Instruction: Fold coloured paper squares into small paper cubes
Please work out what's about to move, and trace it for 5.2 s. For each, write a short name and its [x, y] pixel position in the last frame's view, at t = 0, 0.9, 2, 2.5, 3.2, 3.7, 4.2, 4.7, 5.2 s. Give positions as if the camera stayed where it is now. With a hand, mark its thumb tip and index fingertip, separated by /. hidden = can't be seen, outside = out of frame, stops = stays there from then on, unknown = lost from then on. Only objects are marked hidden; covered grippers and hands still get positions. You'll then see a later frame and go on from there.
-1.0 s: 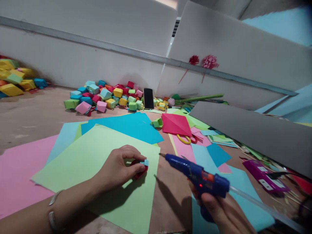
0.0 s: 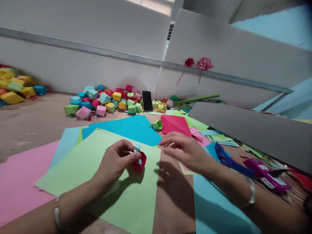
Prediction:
red paper cube with light blue folded tab: [138, 162] [164, 150] hidden hidden hidden hidden hidden hidden hidden
green paper cube: [156, 125] [156, 125] [128, 143] [133, 147] [136, 152] [133, 154] [133, 154] [135, 150] [131, 151]
left hand: [141, 153]/[133, 151] [145, 133]/[145, 121] [128, 152]/[132, 137] [131, 157]/[135, 140] [131, 162]/[134, 139] [126, 165]/[129, 141] [125, 163]/[128, 142] [133, 159]/[131, 139] [133, 155]/[134, 136]
right hand: [165, 148]/[162, 146] [163, 141]/[167, 141] [136, 145]/[133, 146] [140, 144]/[138, 150] [142, 147]/[135, 140] [142, 151]/[130, 138] [141, 151]/[131, 141] [140, 149]/[130, 138] [137, 151]/[123, 138]

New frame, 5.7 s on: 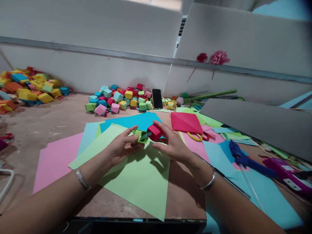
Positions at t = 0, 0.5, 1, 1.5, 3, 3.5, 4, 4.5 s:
red paper cube with light blue folded tab: [155, 132] [153, 134] [151, 134] [149, 137] [149, 141] [145, 139] [144, 139] [150, 142]
left hand: [140, 135]/[138, 126] [139, 137]/[138, 127] [144, 139]/[142, 130] [142, 136]/[142, 132] [142, 134]/[142, 135] [140, 133]/[138, 129] [138, 130]/[135, 125] [138, 129]/[141, 124]
right hand: [153, 144]/[152, 121] [154, 139]/[153, 125] [157, 138]/[152, 126] [151, 144]/[151, 134] [153, 137]/[149, 134] [146, 144]/[146, 132] stops

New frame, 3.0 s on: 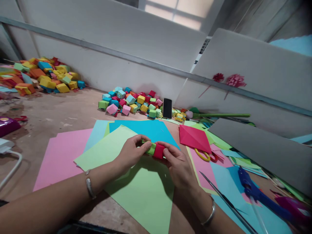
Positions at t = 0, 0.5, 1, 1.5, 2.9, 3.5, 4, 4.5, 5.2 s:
blue hot glue gun: [251, 188] [251, 188] [251, 188] [251, 188] [251, 188] [233, 194] [212, 201] [187, 196] [181, 199]
red paper cube with light blue folded tab: [159, 151] [155, 148] [154, 147] [159, 153] [160, 148] [160, 157] [161, 145] [165, 148] [165, 150]
green paper cube: [151, 149] [147, 145] [149, 142] [154, 147] [154, 152] [156, 152] [159, 152] [161, 155] [160, 156]
left hand: [153, 142]/[152, 143] [152, 141]/[148, 136] [150, 138]/[145, 131] [151, 137]/[152, 131] [156, 151]/[154, 141] [155, 153]/[155, 143] [160, 155]/[159, 142] [163, 158]/[162, 146] [160, 157]/[160, 145]
right hand: [164, 148]/[159, 143] [156, 154]/[156, 141] [154, 155]/[157, 141] [156, 156]/[158, 143] [262, 188]/[247, 174] unknown

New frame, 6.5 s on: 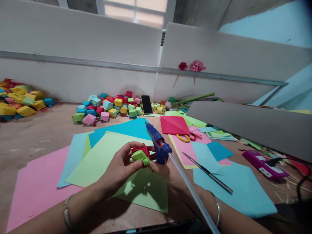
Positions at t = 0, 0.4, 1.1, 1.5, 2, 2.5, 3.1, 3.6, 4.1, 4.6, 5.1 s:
blue hot glue gun: [159, 144] [183, 158] [177, 169] [176, 174] [233, 132] [222, 137] [217, 138] stops
red paper cube with light blue folded tab: [140, 150] [140, 145] [140, 145] [140, 145] [137, 145] [133, 142] [130, 144] [132, 147] [136, 148] [142, 140] [136, 107]
green paper cube: [140, 157] [134, 151] [134, 150] [135, 151] [132, 150] [132, 149] [132, 152] [133, 154] [136, 157] [141, 148] hidden
left hand: [145, 161]/[143, 148] [138, 153]/[136, 142] [138, 155]/[136, 142] [138, 155]/[136, 142] [139, 152]/[134, 141] [138, 150]/[132, 139] [136, 156]/[135, 144] [137, 157]/[138, 147] [137, 159]/[139, 140] [134, 154]/[131, 131] [132, 160]/[140, 149]
right hand: [145, 163]/[150, 149] [181, 178]/[172, 167] [170, 184]/[171, 178] [168, 187]/[172, 180] [229, 141]/[231, 134] [214, 134]/[211, 128] [141, 158]/[141, 158] [142, 159]/[139, 150] [143, 149]/[142, 142] [144, 140]/[146, 144] [137, 107]/[137, 106]

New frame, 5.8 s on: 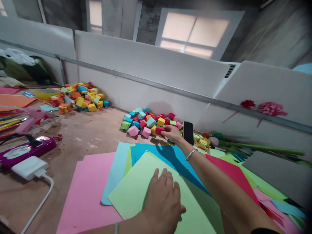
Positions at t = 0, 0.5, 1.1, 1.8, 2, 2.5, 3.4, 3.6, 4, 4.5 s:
red paper cube with light blue folded tab: [159, 131] [122, 127] [122, 128] [121, 131] [121, 129] [121, 131] [121, 134] [117, 133] [115, 132] [123, 132]
green paper cube: hidden [122, 133] hidden hidden hidden hidden [120, 140] [115, 138] [113, 138] [120, 137]
left hand: [186, 208]/[176, 185] [177, 204]/[167, 188] [176, 203]/[168, 186] [176, 202]/[168, 188] [176, 202]/[168, 188] [176, 203]/[167, 190] [176, 202]/[168, 185] [176, 202]/[167, 187] [176, 201]/[168, 181] [175, 201]/[168, 186]
right hand: [160, 130]/[161, 128] [125, 128]/[128, 128] [124, 130]/[125, 124] [123, 132]/[124, 130] [124, 132]/[126, 126] [124, 133]/[127, 124] [126, 135]/[127, 132] [123, 135]/[125, 132] [116, 133]/[121, 131] [124, 131]/[128, 129]

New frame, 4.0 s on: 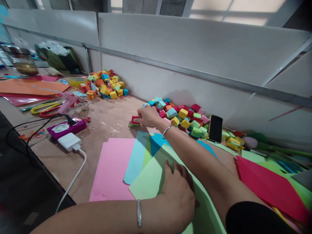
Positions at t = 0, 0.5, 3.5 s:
red paper cube with light blue folded tab: [136, 120] [143, 120] [162, 130]
green paper cube: [134, 125] [140, 125] [160, 136]
red paper square: [269, 185] [269, 185] [245, 185]
left hand: [197, 198]/[188, 176] [196, 197]/[187, 181] outside/[184, 231]
right hand: [135, 121]/[141, 119] [143, 119]/[147, 118] [297, 199]/[293, 196]

